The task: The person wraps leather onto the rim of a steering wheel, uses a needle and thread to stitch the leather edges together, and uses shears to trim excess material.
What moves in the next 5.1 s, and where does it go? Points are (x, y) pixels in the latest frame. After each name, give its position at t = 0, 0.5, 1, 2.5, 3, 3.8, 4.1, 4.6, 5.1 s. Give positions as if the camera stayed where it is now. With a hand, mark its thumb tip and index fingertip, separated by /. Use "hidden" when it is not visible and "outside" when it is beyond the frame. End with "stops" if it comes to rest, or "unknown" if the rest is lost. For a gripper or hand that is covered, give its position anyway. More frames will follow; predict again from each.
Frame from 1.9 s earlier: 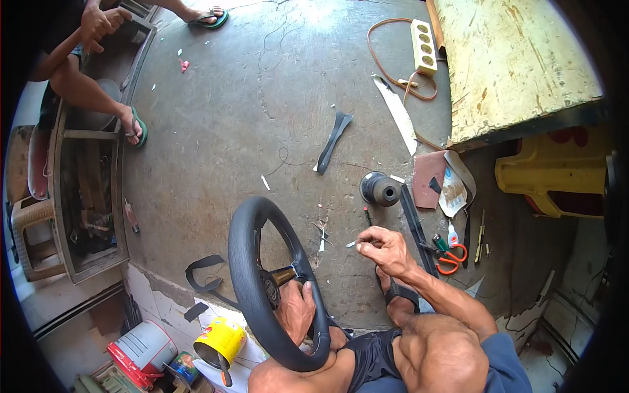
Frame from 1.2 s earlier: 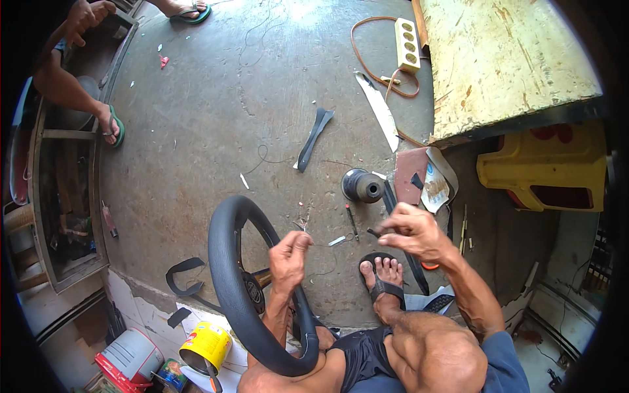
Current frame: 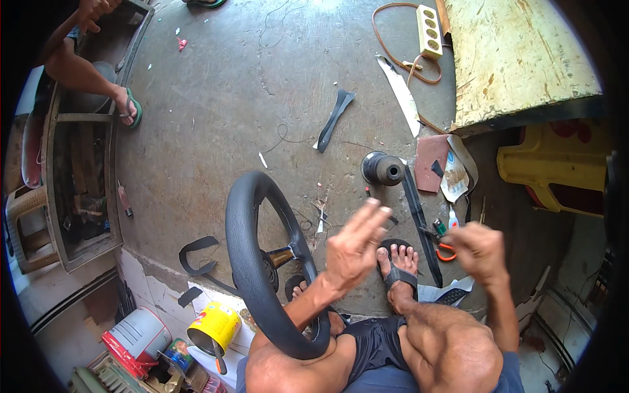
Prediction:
sewing needle with black thread: (439, 239) (457, 233) (403, 232) (409, 239) (359, 216) (368, 207) stops
left hand: (381, 228)/(384, 208) (345, 202)/(360, 194) (369, 205)/(392, 198) (398, 241)/(402, 250) (348, 210)/(358, 233) (357, 213)/(360, 203) (359, 216)/(364, 202) (348, 221)/(357, 204) (364, 217)/(367, 206)
right hand: (450, 239)/(451, 234) (469, 237)/(471, 232) (411, 240)/(413, 231) (420, 251)/(421, 240) (458, 234)/(460, 233) (408, 188)/(408, 164) (411, 202)/(409, 196) outside (371, 203)/(369, 198)

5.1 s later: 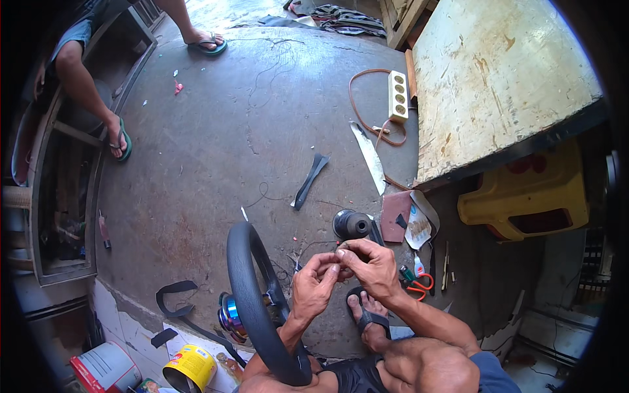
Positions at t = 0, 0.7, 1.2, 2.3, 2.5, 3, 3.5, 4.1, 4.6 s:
black leather-wrapped steering wheel: (262, 304) (262, 304) (262, 304) (262, 304) (262, 304) (262, 304) (262, 304) (262, 304) (245, 302)
sewing needle with black thread: (338, 256) (338, 254) (338, 251) (336, 250) (336, 251) (334, 252) (326, 277) (311, 300) (287, 295)
left hand: (336, 266)/(339, 256) (337, 263)/(334, 255) (337, 263)/(333, 254) (338, 263)/(333, 253) (339, 263)/(334, 253) (334, 263)/(332, 254) (323, 283)/(314, 271) (220, 373)/(222, 351) (187, 292)/(208, 280)
right hand: (342, 252)/(340, 248) (344, 251)/(345, 248) (342, 251)/(344, 248) (341, 252)/(343, 247) (340, 252)/(342, 246) (419, 195)/(414, 194) (338, 289)/(331, 278) (317, 302)/(312, 296) (291, 299)/(290, 296)

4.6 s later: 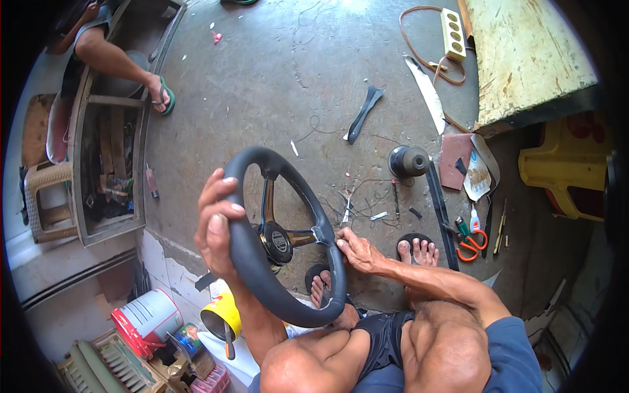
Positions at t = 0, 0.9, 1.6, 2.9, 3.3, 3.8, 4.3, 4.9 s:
black leather-wrapped steering wheel: (283, 238) (258, 235) (258, 230) (261, 229) (258, 234) stops
sewing needle with black thread: (336, 237) (348, 245) (342, 250) (343, 249) (340, 252) stops
left hand: (218, 224)/(244, 211) (182, 228)/(209, 208) (196, 223)/(222, 200) (198, 228)/(234, 203) (197, 234)/(229, 213) (191, 239)/(224, 219) (192, 234)/(224, 215) (190, 244)/(216, 225)
right hand: (339, 241)/(339, 239) (355, 254)/(357, 250) (356, 257)/(352, 249) (353, 252)/(351, 247) (355, 252)/(351, 248) (352, 249)/(348, 245) (351, 248)/(347, 246) (347, 249)/(340, 246)

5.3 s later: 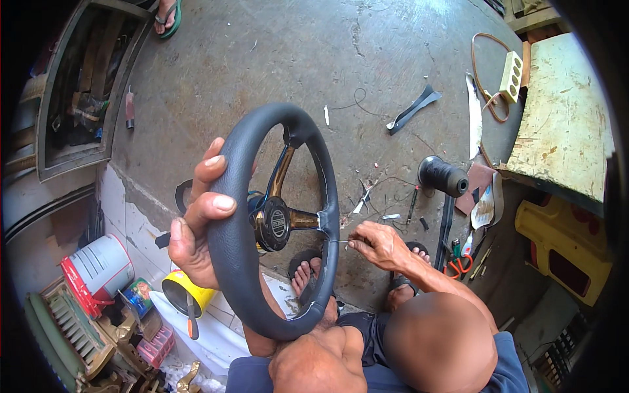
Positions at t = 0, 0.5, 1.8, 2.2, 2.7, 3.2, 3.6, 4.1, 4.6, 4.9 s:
black leather-wrapped steering wheel: (274, 222) (281, 226) (346, 229) (340, 236) (336, 244) (344, 250) (325, 269) (334, 280) (336, 272) (331, 273)
sewing needle with black thread: (339, 241) (328, 239) (299, 235) (391, 248) (498, 256) (469, 288) (375, 241) (341, 291) (348, 273) (353, 261)
left hand: (169, 230)/(228, 226) (184, 230)/(249, 221) (260, 266)/(333, 237) (253, 266)/(328, 235) (237, 272)/(308, 226) (242, 270)/(315, 234) (237, 283)/(308, 251) (277, 303)/(332, 267) (258, 295)/(325, 265) (254, 293)/(321, 263)
right hand: (354, 243)/(356, 236) (347, 237)/(343, 226) (305, 251)/(308, 245) (269, 277)/(260, 266) (484, 265)/(479, 267) (463, 293)/(462, 293) (384, 253)/(386, 239) (360, 294)/(353, 292) (446, 311)/(441, 311) (446, 327)/(446, 329)

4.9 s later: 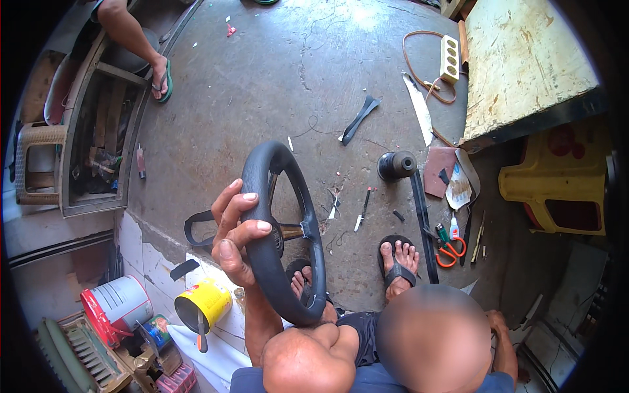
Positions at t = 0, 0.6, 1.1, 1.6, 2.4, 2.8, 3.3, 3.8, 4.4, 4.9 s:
black leather-wrapped steering wheel: (279, 234) (289, 232) (277, 231) (274, 230) (279, 232) (277, 233) (280, 231) (283, 227) (265, 230) (264, 227)
sewing needle with black thread: (341, 265) (345, 245) (391, 286) (366, 274) (327, 252) (328, 255) (330, 259) (335, 256) (335, 252) (346, 260)
left hand: (223, 247)/(272, 229) (226, 246)/(277, 226) (218, 255)/(261, 232) (217, 255)/(262, 231) (218, 249)/(272, 229) (223, 258)/(269, 235) (231, 272)/(278, 239) (217, 246)/(263, 221) (184, 231)/(218, 199) (192, 228)/(222, 193)
right hand: (465, 322)/(466, 325) (348, 258)/(348, 244) (396, 290)/(393, 286) (478, 316)/(477, 312) (329, 257)/(329, 245) (339, 262)/(331, 254) (344, 266)/(334, 260) (350, 265)/(336, 254) (351, 261)/(337, 251) (361, 261)/(352, 256)

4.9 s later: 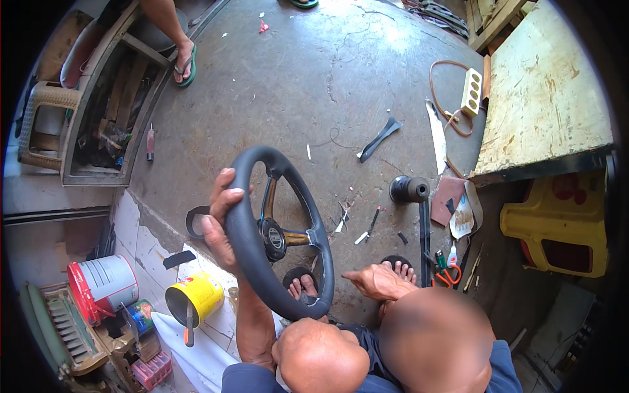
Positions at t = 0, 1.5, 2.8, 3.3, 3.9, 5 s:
black leather-wrapped steering wheel: (277, 235) (261, 217) (255, 210) (263, 204) (313, 246) (286, 219)
sewing needle with black thread: (342, 275) (355, 244) (493, 283) (534, 283) (326, 201) (525, 260)
small silver blade: (361, 238) (360, 238) (347, 262) stops
left hand: (201, 225)/(239, 194) (187, 160)/(220, 134) (183, 145)/(213, 124) (194, 133)/(229, 115) (324, 219)/(314, 185) (262, 176)/(256, 178)
right hand: (356, 278)/(348, 272) (357, 248)/(356, 244) (493, 285)/(490, 284) (485, 300)/(483, 298) (347, 225)/(343, 215) (513, 257)/(510, 254)

